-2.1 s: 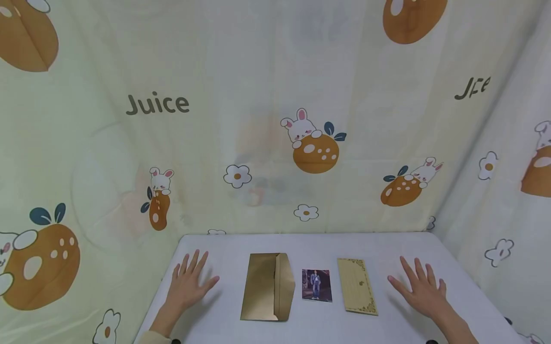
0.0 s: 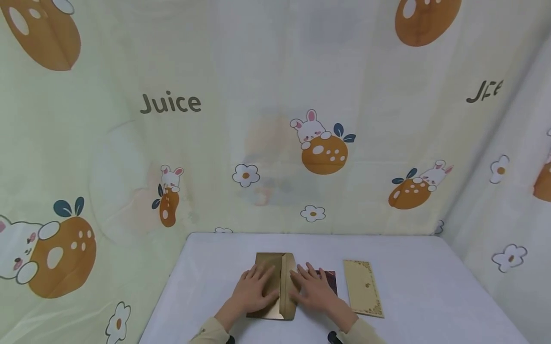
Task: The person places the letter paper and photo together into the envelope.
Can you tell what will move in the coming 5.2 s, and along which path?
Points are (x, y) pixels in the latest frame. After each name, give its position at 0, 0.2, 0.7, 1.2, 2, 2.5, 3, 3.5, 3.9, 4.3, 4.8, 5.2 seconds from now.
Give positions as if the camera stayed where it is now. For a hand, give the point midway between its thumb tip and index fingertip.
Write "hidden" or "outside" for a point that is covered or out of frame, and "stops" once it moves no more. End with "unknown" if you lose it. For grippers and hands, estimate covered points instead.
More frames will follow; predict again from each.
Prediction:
photo of a person: (325, 281) (325, 281) (325, 281) (325, 281) (325, 281) (325, 281) (324, 286) (324, 284) (326, 281) (325, 273) (312, 279) (299, 282)
left hand: (285, 274) (290, 275) (291, 277) (287, 285) stops
right hand: (299, 277) (296, 281) (295, 283) (296, 283) (307, 280) (331, 273) (336, 275) (337, 272) (344, 265) (344, 260) (331, 265) (318, 266)

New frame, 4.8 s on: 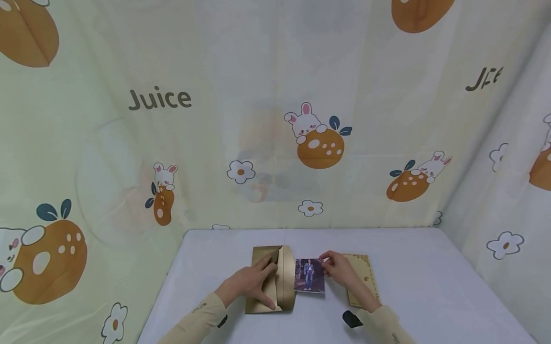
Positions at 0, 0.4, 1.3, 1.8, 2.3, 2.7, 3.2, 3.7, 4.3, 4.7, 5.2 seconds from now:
photo of a person: (310, 275) (297, 278) (282, 281) (278, 287) hidden hidden hidden hidden hidden hidden hidden
right hand: (329, 259) (317, 261) (294, 264) (286, 267) (285, 267) (289, 263) (306, 263) (339, 263) (367, 268) (370, 267) (382, 269)

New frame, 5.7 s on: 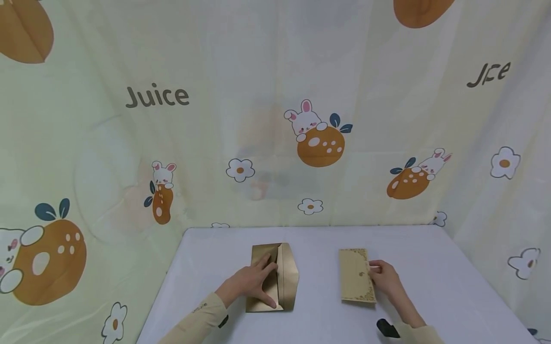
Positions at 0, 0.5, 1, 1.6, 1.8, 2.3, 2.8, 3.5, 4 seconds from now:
folded letter paper with ornate border: (356, 275) (343, 276) (327, 275) (308, 275) (303, 274) (291, 274) (284, 276) (279, 281) hidden
right hand: (375, 264) (362, 266) (345, 264) (329, 263) (323, 262) (311, 261) (297, 262) (288, 265) (286, 268)

